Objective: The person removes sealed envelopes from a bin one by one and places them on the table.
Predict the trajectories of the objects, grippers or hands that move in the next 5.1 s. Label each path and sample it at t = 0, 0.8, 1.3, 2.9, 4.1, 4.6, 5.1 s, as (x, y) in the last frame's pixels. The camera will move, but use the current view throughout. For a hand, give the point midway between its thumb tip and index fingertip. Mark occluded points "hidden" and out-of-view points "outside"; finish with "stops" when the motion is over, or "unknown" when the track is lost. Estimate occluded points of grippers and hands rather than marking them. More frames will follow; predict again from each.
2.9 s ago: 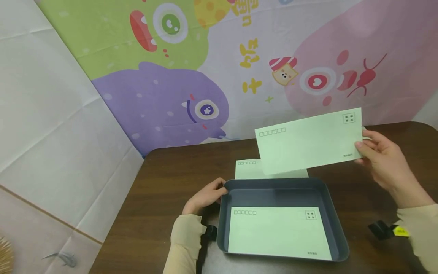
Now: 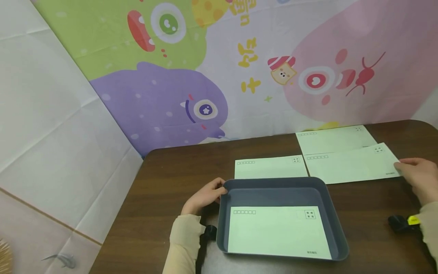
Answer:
right hand: (391, 162) (391, 163) (391, 165) (392, 155) (324, 166) (303, 187) (297, 205)

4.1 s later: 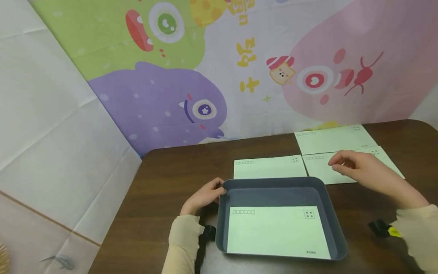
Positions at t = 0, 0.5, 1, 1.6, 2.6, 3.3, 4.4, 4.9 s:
pale green envelope: (276, 231) (276, 231) (276, 231) (276, 231) (278, 227) (279, 226) (277, 220) (278, 213)
right hand: (323, 166) (303, 187) (296, 205) (297, 206) (298, 202) (299, 198) (298, 190) (301, 181)

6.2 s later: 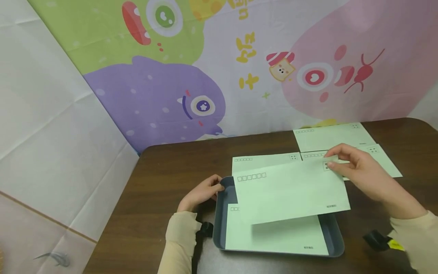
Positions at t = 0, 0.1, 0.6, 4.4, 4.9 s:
pale green envelope: (292, 189) (295, 188) (313, 184) hidden hidden
right hand: (318, 161) (319, 160) (328, 151) unknown

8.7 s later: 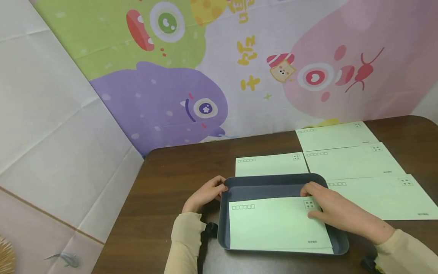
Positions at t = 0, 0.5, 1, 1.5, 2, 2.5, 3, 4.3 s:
pale green envelope: (279, 223) (277, 222) (275, 220) (276, 218) (280, 215) (288, 214) (302, 213) (353, 211)
right hand: (297, 202) (296, 200) (296, 194) (297, 190) (300, 185) (304, 180) (316, 175) (363, 173)

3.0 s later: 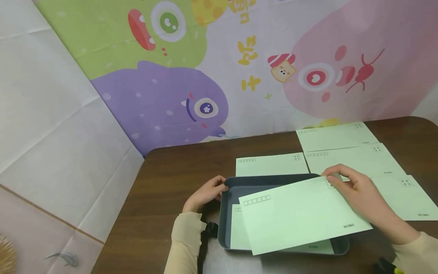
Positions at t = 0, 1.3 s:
pale green envelope: (302, 213) (353, 211)
right hand: (317, 175) (363, 173)

